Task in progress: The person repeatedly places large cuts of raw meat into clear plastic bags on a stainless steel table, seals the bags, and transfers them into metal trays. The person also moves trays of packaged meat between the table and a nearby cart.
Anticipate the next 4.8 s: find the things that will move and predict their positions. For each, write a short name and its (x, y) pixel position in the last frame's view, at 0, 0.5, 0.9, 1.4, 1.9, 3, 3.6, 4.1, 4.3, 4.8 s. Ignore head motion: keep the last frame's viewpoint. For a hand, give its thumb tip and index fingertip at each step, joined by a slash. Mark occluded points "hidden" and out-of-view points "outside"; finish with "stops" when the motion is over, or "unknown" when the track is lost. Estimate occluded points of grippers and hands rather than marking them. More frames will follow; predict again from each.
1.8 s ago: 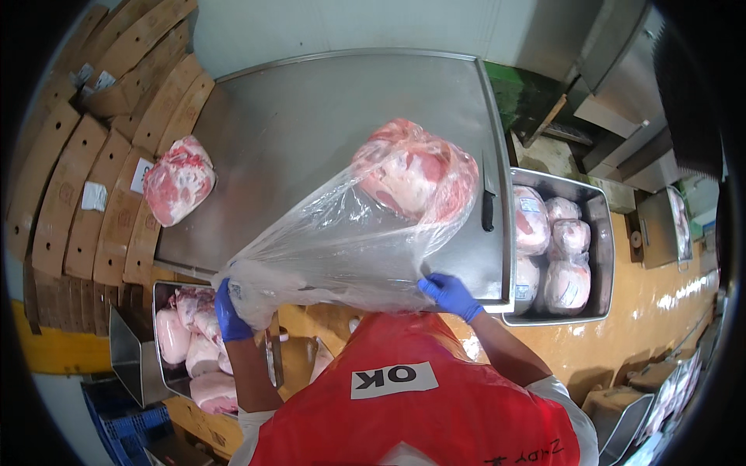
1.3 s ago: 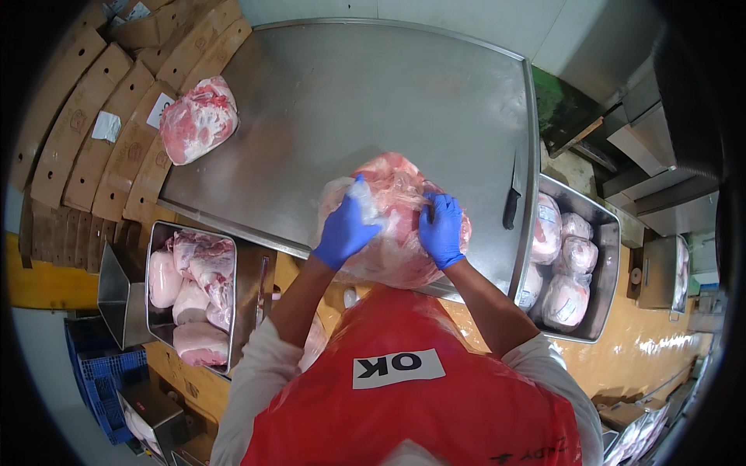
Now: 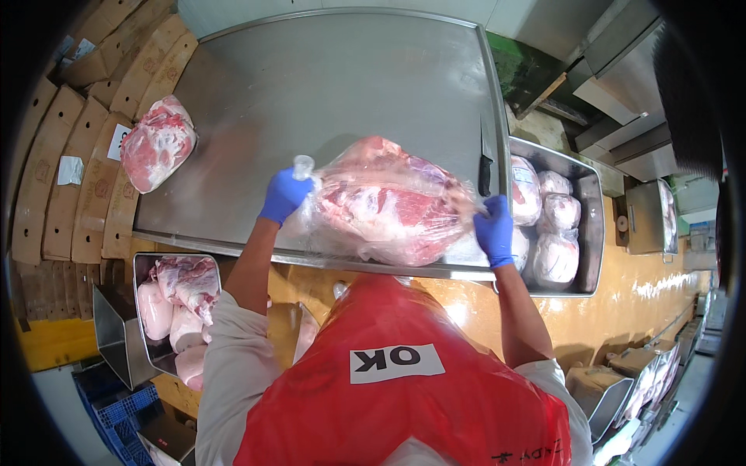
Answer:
large raw pork leg with pale skin: (390, 204) (395, 203) (392, 207) (396, 200) (401, 197) (409, 100) (401, 101) (384, 139) (385, 146) (381, 153)
clear plastic bag: (373, 216) (386, 227) (358, 230) (375, 264) (376, 262) (377, 207) (370, 206) (339, 209) (360, 225) (365, 229)
left hand: (310, 178)/(306, 177) (294, 208)/(296, 204) (320, 231)/(313, 216) (349, 250)/(351, 241) (347, 254)/(346, 242) (335, 248)/(334, 242) (358, 240)/(351, 241) (287, 251)/(286, 250) (285, 246)/(283, 244) (302, 220)/(283, 204)
right hand: (479, 212)/(486, 204) (498, 232)/(513, 215) (382, 155)/(381, 124) (459, 234)/(454, 228) (440, 261)/(438, 256) (410, 252)/(406, 248) (389, 166)/(398, 156) (459, 181)/(458, 176) (458, 240)/(456, 234) (425, 129)/(435, 121)

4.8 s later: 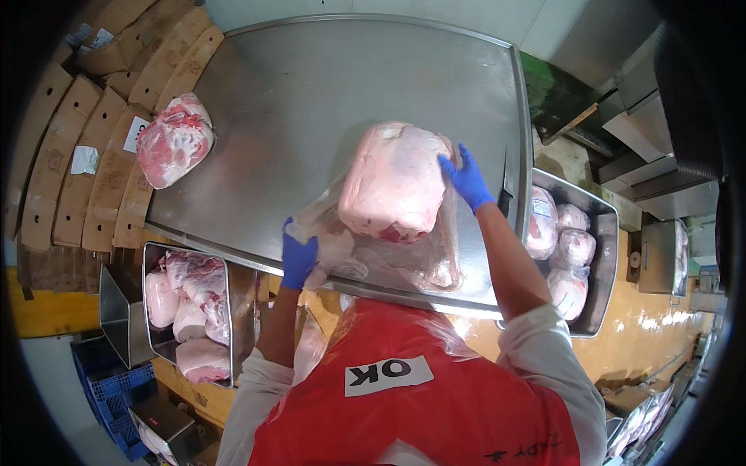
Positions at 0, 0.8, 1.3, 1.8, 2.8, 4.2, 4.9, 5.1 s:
large raw pork leg with pale skin: (395, 182) (406, 196) (402, 196) (402, 196) (416, 162) (423, 189) (411, 240) (416, 239)
clear plastic bag: (373, 254) (400, 270) (394, 285) (433, 276) (259, 328) hidden hidden hidden
left hand: (311, 240)/(293, 222) (348, 245)/(336, 229) (385, 258)/(393, 256) (419, 246)/(430, 241) (256, 332)/(235, 317) (292, 322)/(277, 318) (344, 241)/(367, 240) (345, 239)/(369, 237)
right hand: (443, 158)/(454, 150) (462, 278)/(465, 277) (387, 258)/(396, 242) (439, 240)/(432, 231) (370, 130)/(372, 115) (414, 160)/(420, 141) (448, 198)/(432, 207) (450, 196)/(431, 205)

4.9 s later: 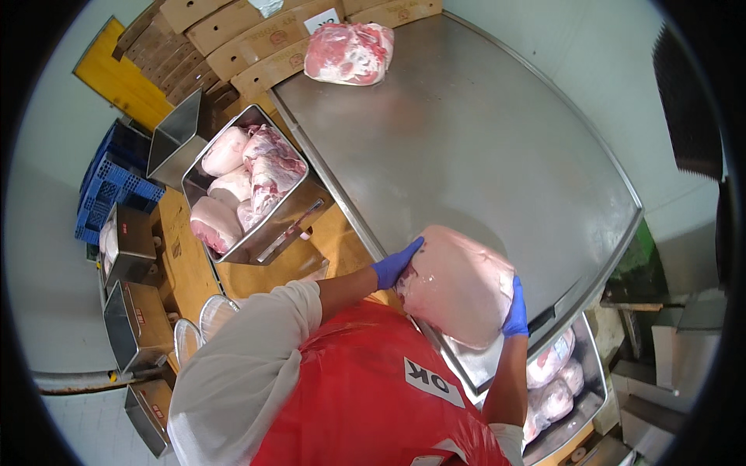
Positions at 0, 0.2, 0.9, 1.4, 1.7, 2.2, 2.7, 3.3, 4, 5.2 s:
large raw pork leg with pale skin: (457, 285) (462, 288) (351, 183) (234, 180) stops
left hand: (421, 241)/(434, 256) (424, 240)/(438, 255) (226, 148)/(249, 151) (208, 291)/(213, 289) (222, 224)/(226, 221) (377, 160)/(386, 160) (427, 280)/(433, 277) (484, 315)/(486, 313) (498, 420)/(498, 413) (515, 394)/(508, 400)
right hand: (517, 279)/(498, 275) (520, 279)/(500, 274) (339, 145)/(331, 151) (307, 210)/(316, 189) (405, 273)/(424, 262) (354, 418)/(351, 424) (386, 437)/(383, 438) (424, 448)/(421, 449) (502, 445)/(495, 445) (504, 444)/(497, 436)

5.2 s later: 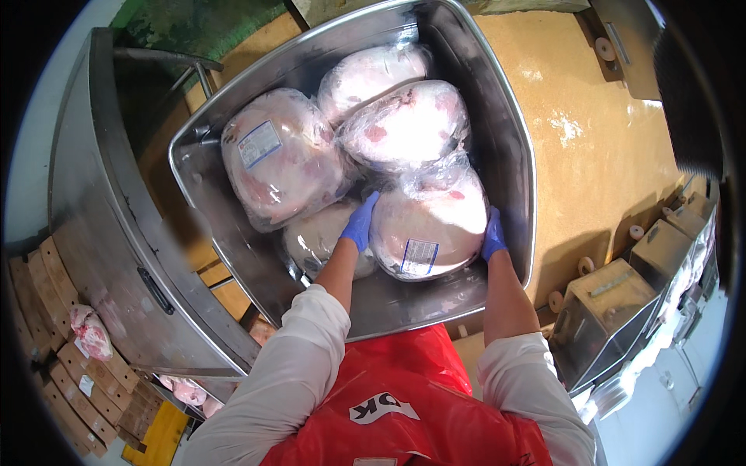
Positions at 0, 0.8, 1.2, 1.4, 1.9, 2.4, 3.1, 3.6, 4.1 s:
plastic-wrapped pork leg with label: (428, 221) (312, 330) (182, 371) (173, 367) (165, 382) (149, 349) (148, 350) (150, 340) (152, 341)
left hand: (374, 192)/(391, 198) (229, 317)/(246, 299) (147, 371)/(146, 357) (145, 376)/(143, 363) (157, 387)/(151, 381) (153, 372)/(142, 367) (173, 389)/(176, 387) (156, 369)/(161, 371) (176, 364)/(164, 356)
right hand: (492, 207)/(475, 208) (407, 280)/(387, 257) (181, 404)/(176, 367) (172, 382)/(159, 356) (168, 403)/(147, 381) (169, 373)/(145, 361) (158, 356)/(151, 347) (152, 347)/(142, 339) (157, 358)/(145, 353)

